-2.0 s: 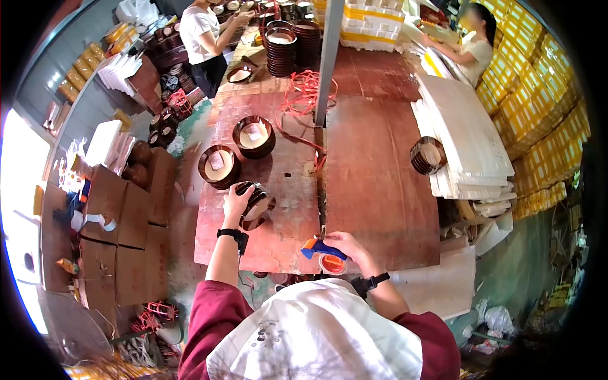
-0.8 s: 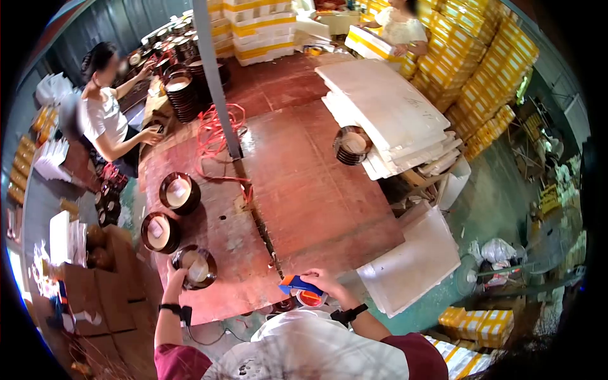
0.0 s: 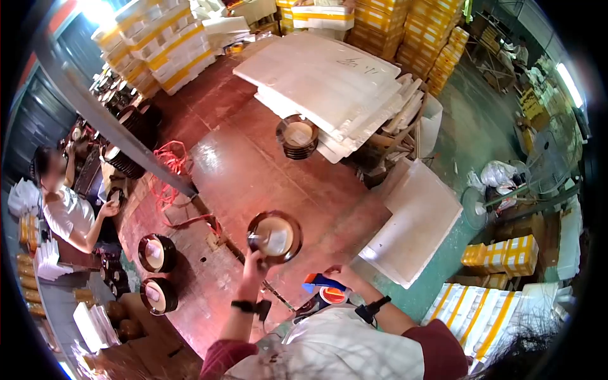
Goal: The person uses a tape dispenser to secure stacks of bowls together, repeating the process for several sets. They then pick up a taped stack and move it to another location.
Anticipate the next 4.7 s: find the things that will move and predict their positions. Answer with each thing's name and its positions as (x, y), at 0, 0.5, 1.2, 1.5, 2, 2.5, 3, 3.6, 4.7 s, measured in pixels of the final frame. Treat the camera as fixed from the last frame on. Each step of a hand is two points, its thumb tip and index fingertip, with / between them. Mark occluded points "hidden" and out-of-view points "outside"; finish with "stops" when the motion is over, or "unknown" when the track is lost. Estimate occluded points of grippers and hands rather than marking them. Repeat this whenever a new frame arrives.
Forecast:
blue and orange tape dispenser: (327, 286) (360, 294) (356, 297) (358, 296) (363, 295) (366, 294) (310, 300) (237, 366) outside
stack of brown bowls: (275, 237) (326, 169) (329, 162) stops
left hand: (262, 254)/(264, 242) (318, 180)/(315, 168) (322, 171)/(317, 165) (321, 169)/(321, 168) (318, 170)/(318, 169) (316, 170)/(318, 172) (246, 314)/(253, 308) outside/(229, 362) outside
right hand: (324, 274)/(323, 273) (367, 286)/(365, 288) (363, 288)/(361, 288) (363, 285)/(362, 286) (368, 285)/(366, 286) (371, 283)/(368, 284) (309, 290)/(306, 286) (229, 352)/(225, 348) (261, 368)/outside

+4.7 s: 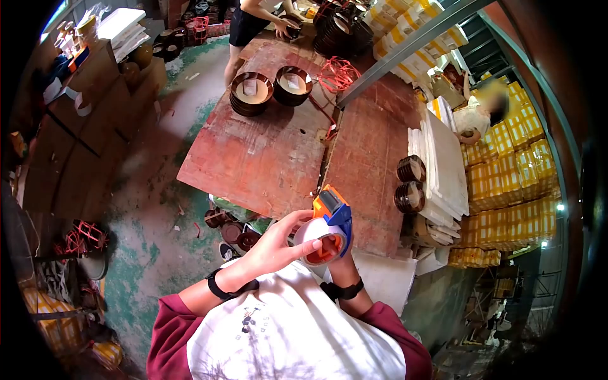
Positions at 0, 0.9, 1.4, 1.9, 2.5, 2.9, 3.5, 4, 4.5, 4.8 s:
blue and orange tape dispenser: (326, 228) (341, 211) (356, 200) (363, 214) (362, 215) (353, 203) (279, 131) (280, 142) (309, 191) (329, 197)
stack of brown bowls: (251, 93) (251, 93) (251, 93) (251, 93) (250, 93) (251, 94) (250, 95) (263, 109) (290, 154) (288, 156)
left hand: (320, 244)/(314, 213) (353, 215)/(338, 193) (292, 167)/(293, 175) (242, 98)/(243, 103) (244, 103)/(242, 98) (247, 104)/(245, 100) (241, 77)/(245, 83) (250, 93)/(252, 98) (280, 139)/(280, 139) (271, 139)/(270, 145)
right hand: (352, 219)/(332, 221) (351, 207)/(321, 204) (372, 198)/(353, 199) (381, 214)/(369, 220) (379, 214)/(368, 217) (371, 201)/(353, 202) (281, 116)/(274, 113) (280, 131)/(271, 120) (308, 180)/(299, 163) (339, 183)/(317, 178)

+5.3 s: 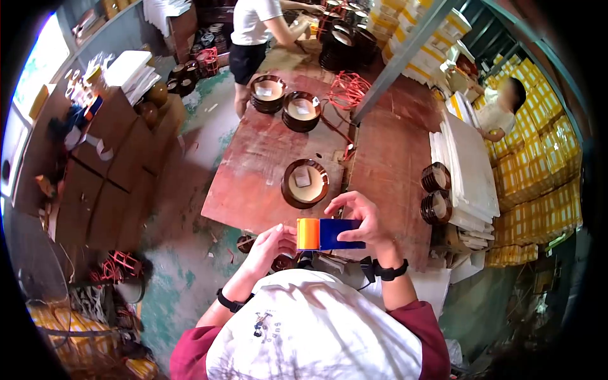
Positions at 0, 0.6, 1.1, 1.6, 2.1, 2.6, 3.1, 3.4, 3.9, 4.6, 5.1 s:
blue and orange tape dispenser: (329, 234) (286, 281) (286, 281) (321, 249) (336, 226) (304, 170) (323, 166) (332, 158) (339, 162) (340, 159) (345, 163)
left hand: (279, 226)/(297, 233) (246, 269)/(262, 265) (257, 276)/(255, 265) (289, 249)/(288, 238) (310, 222)/(309, 220) (275, 168)/(274, 169) (250, 165)/(252, 166) (264, 172)/(264, 173) (281, 181)/(279, 185) (282, 183)/(280, 190) (281, 180)/(276, 186)
right hand: (337, 238)/(334, 202) (295, 288)/(293, 255) (290, 296)/(284, 260) (328, 261)/(340, 246) (345, 232)/(349, 224) (305, 165)/(315, 177) (321, 160)/(334, 169) (332, 152)/(343, 160) (342, 156)/(349, 165) (340, 152)/(346, 164) (345, 157)/(354, 169)

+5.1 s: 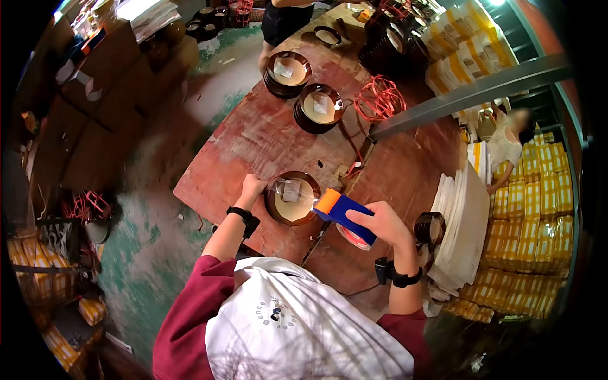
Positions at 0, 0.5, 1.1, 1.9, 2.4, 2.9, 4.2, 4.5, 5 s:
blue and orange tape dispenser: (346, 218) (351, 220) (355, 225) (358, 238) (352, 237) (326, 219) (318, 215) stops
left hand: (269, 181)/(262, 185) (265, 176)/(276, 189) (312, 233)/(315, 191) (306, 228)/(319, 192) (304, 228)/(318, 193) (305, 227)/(318, 193) (304, 229)/(319, 196) stops
right hand: (349, 214)/(353, 226) (353, 218)/(355, 227) (358, 228)/(358, 234) (361, 242)/(363, 245) (353, 239)/(359, 242) (326, 218)/(335, 221) (319, 209)/(325, 211) (317, 207)/(322, 209) (321, 205)/(319, 205)

